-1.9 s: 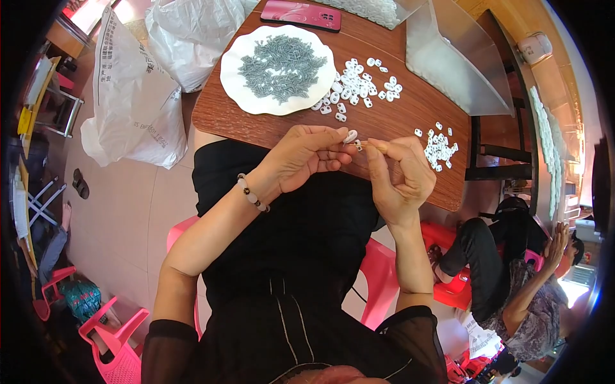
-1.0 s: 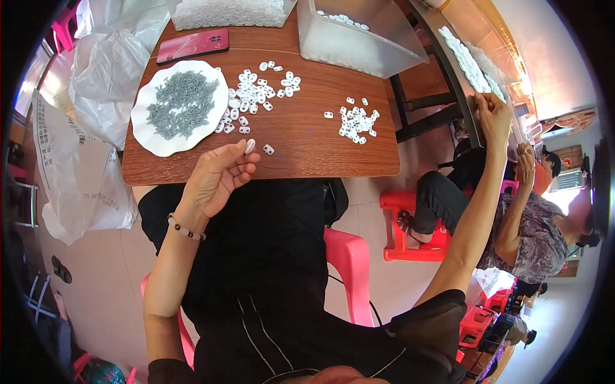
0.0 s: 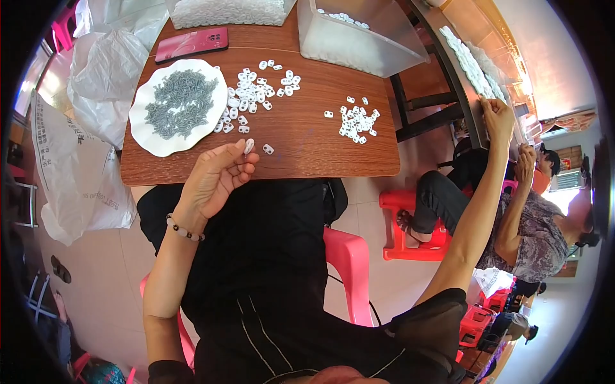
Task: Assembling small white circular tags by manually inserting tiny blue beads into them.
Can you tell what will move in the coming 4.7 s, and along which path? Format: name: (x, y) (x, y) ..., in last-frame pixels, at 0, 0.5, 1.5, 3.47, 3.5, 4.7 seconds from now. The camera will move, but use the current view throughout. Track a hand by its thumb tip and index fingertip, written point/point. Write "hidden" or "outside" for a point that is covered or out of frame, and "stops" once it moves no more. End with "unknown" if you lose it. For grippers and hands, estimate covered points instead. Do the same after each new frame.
left hand: (240, 141)/(249, 149) (241, 139)/(254, 141) (237, 139)/(252, 139) (254, 146)/(260, 152) (255, 145)/(261, 152) (250, 147)/(254, 153)
right hand: (482, 97)/(487, 104) (391, 106)/(400, 96) (257, 147)/(261, 146) (273, 147)/(276, 144) (275, 147)/(278, 144) (270, 148)/(271, 150)

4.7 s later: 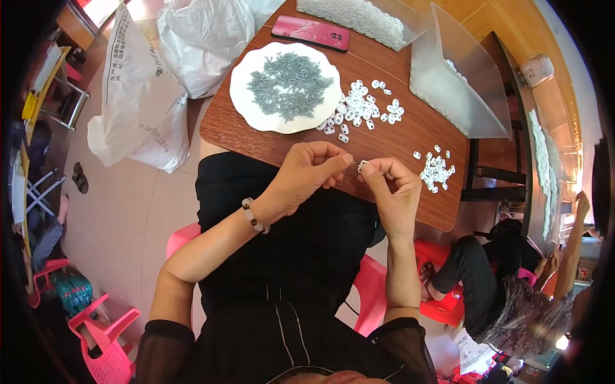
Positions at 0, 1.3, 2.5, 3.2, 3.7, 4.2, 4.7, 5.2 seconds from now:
left hand: (349, 159)/(349, 165) (351, 163)/(350, 168) (351, 165)/(350, 168) (350, 162)/(350, 167) (350, 164)/(350, 167) (341, 151)/(350, 148) (339, 152)/(345, 154) (340, 153)/(345, 155)

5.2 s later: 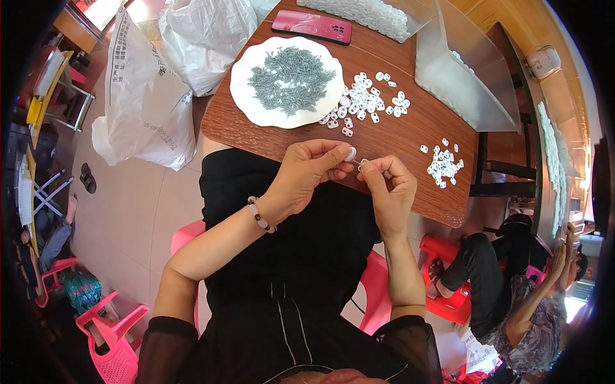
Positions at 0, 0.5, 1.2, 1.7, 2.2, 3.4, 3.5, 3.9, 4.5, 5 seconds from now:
white oval plastic shell: (351, 154) (353, 151) (355, 153) (356, 155) (364, 164) (367, 165) (368, 166) (367, 170) (370, 174) (370, 168)
small white two-hole insert: (363, 164) (366, 161) (364, 160) (359, 162) (367, 170) (365, 171) (367, 172) (365, 177) hidden hidden
left hand: (344, 147)/(349, 150) (344, 150)/(350, 149) (347, 153)/(353, 150) (350, 157)/(354, 152) (355, 161)/(361, 159) (358, 160)/(358, 175) (359, 162)/(358, 177) (363, 165)/(358, 180) (365, 171)/(362, 185) (359, 167)/(365, 180)
right hand: (367, 165)/(366, 170) (369, 162)/(369, 168) (368, 161)/(367, 167) (363, 162)/(363, 166) (365, 172)/(360, 143) (362, 175)/(358, 155) (363, 176)/(358, 156) (363, 180)/(353, 153) (364, 180)/(355, 161) (367, 173)/(356, 160)

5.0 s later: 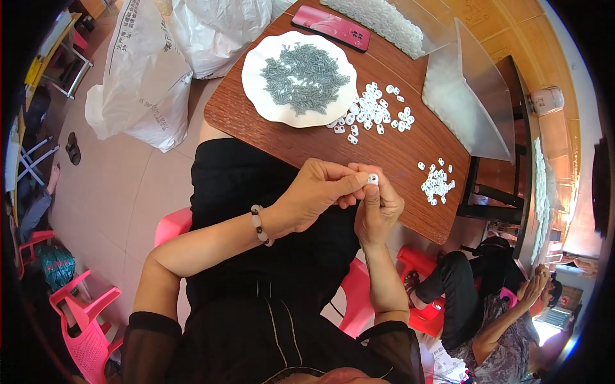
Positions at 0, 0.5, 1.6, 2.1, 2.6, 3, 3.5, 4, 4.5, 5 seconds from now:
white oval plastic shell: (373, 179) (368, 173) (366, 172) (490, 139) hidden hidden hidden hidden hidden hidden
small white two-hole insert: (380, 129) (380, 129) (380, 129) (380, 129) (380, 129) (380, 129) (377, 128) (361, 157) (363, 183) (359, 168)
left hand: (363, 177)/(367, 189) (360, 169)/(365, 181) (359, 170)/(360, 184) (355, 168)/(362, 178) (354, 166)/(358, 177) (351, 167)/(356, 177) (353, 167)/(356, 177) (352, 154)/(357, 166) (357, 175)/(356, 178) (354, 163)/(356, 164)
right hand: (369, 183)/(359, 169) (372, 181)/(359, 155) (369, 179)/(353, 164) (488, 139)/(487, 126) (499, 118)/(504, 120) (483, 119)/(485, 120) (377, 131)/(385, 131) (373, 157)/(372, 152) (367, 185)/(372, 175) (362, 174)/(363, 170)

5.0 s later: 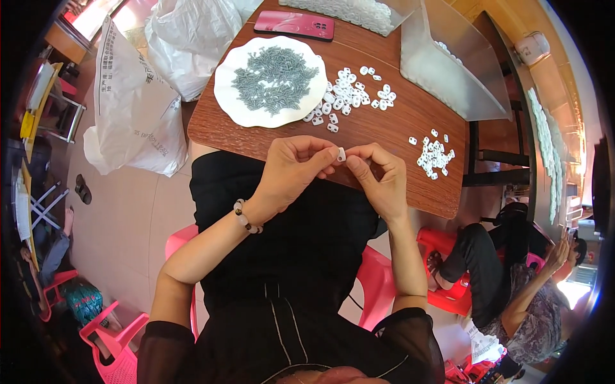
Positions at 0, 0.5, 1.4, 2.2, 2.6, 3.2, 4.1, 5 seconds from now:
small white two-hole insert: (341, 155) (343, 157) (348, 166) (359, 158) (354, 154) (353, 154) (350, 155) (350, 166)
left hand: (335, 151)/(339, 151) (335, 152)/(340, 156) (340, 160)/(344, 169) (276, 98)/(273, 94) (280, 85)/(274, 85) (296, 81)/(293, 96) (336, 151)/(337, 153) (339, 159)/(338, 163)
right hand: (347, 161)/(347, 156) (350, 160)/(348, 162) (348, 173)/(347, 158) (366, 153)/(362, 155) (361, 152)/(357, 151) (319, 114)/(318, 108) (351, 158)/(350, 148) (353, 165)/(352, 169)

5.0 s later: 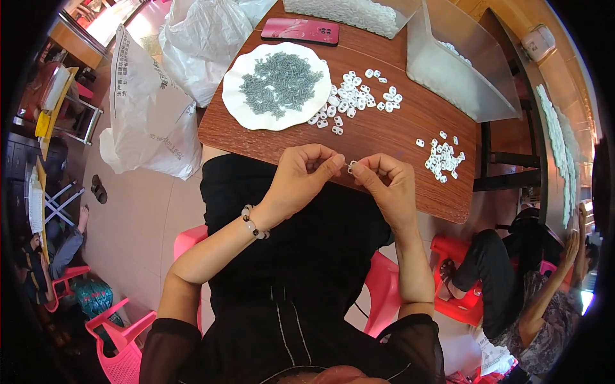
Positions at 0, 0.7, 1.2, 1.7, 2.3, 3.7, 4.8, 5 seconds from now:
small white two-hole insert: (353, 167) (347, 170) (345, 169) (351, 164) (351, 166) (377, 156) (388, 152) (388, 152)
tiny blue-grey spring: (346, 164) hidden hidden (345, 162) (347, 164) (371, 153) (382, 148) (383, 147)
left hand: (342, 160)/(342, 165) (341, 167)/(338, 170) (339, 165)/(339, 169) (337, 159)/(340, 165) (341, 163)/(343, 166) (351, 99)/(349, 91) (356, 141)/(363, 135) (348, 149)/(358, 142)
right hand: (357, 167)/(356, 171) (351, 170)/(352, 174) (350, 168)/(349, 172) (356, 164)/(353, 167) (356, 167)/(354, 170) (382, 158)/(378, 160) (392, 154)/(388, 157) (394, 153)/(390, 156)

